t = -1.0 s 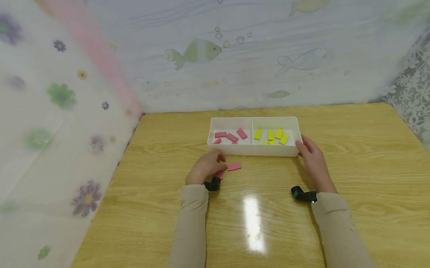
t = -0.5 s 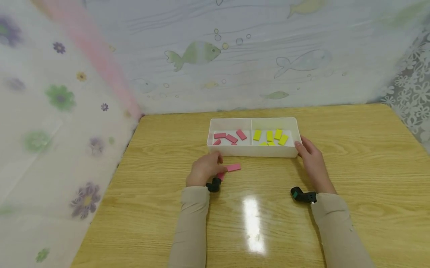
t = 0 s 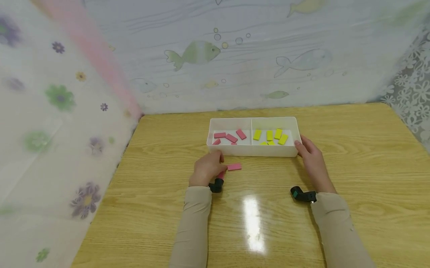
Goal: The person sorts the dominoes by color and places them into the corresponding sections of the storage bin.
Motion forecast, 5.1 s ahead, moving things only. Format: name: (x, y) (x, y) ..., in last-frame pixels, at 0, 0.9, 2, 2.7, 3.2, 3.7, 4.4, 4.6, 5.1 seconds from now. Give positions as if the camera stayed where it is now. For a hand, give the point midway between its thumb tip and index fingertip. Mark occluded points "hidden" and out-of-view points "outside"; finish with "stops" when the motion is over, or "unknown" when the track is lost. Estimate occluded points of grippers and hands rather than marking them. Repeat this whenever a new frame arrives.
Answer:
pink domino: (222, 174) (225, 173) (227, 168) (229, 163) (231, 163) (230, 160) (229, 157) (229, 152) (231, 146)
left hand: (222, 165) (223, 166) (224, 160) (225, 157) (226, 157) (226, 155) (226, 150) (226, 147) (226, 144)

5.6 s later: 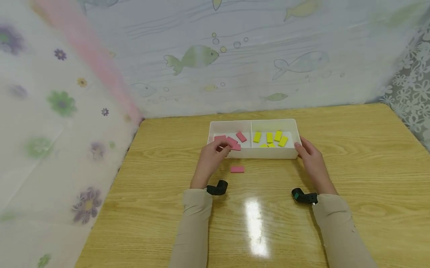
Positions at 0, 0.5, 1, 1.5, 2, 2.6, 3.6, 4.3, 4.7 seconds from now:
pink domino: (234, 147) (236, 141) (246, 150) (245, 153) stops
left hand: (229, 146) (231, 143) (242, 154) (245, 157) (244, 156) (243, 155) (244, 157) (247, 168) (243, 173)
right hand: (296, 139) (296, 139) (303, 144) unknown

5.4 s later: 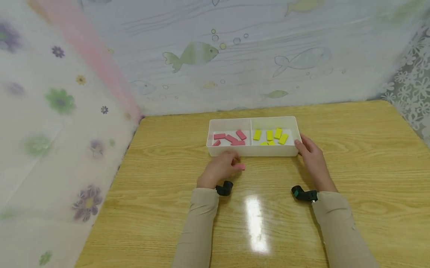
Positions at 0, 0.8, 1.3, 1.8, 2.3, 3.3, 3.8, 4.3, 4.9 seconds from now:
pink domino: (240, 167) (243, 168) (242, 167) (240, 167) (239, 164) (241, 164) (235, 161) (230, 158) (225, 153)
left hand: (239, 166) (244, 168) (242, 168) (241, 168) (238, 165) (240, 165) (235, 160) (230, 157) (226, 149)

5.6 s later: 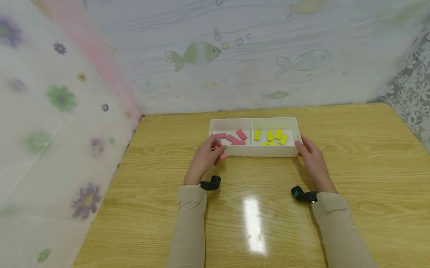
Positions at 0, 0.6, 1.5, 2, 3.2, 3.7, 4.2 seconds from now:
pink domino: (222, 153) (224, 142) stops

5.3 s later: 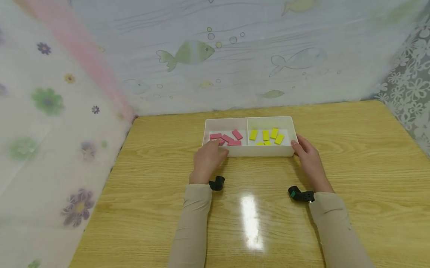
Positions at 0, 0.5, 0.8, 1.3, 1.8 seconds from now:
left hand: (222, 147) (223, 147) (224, 143) (205, 133) (203, 136)

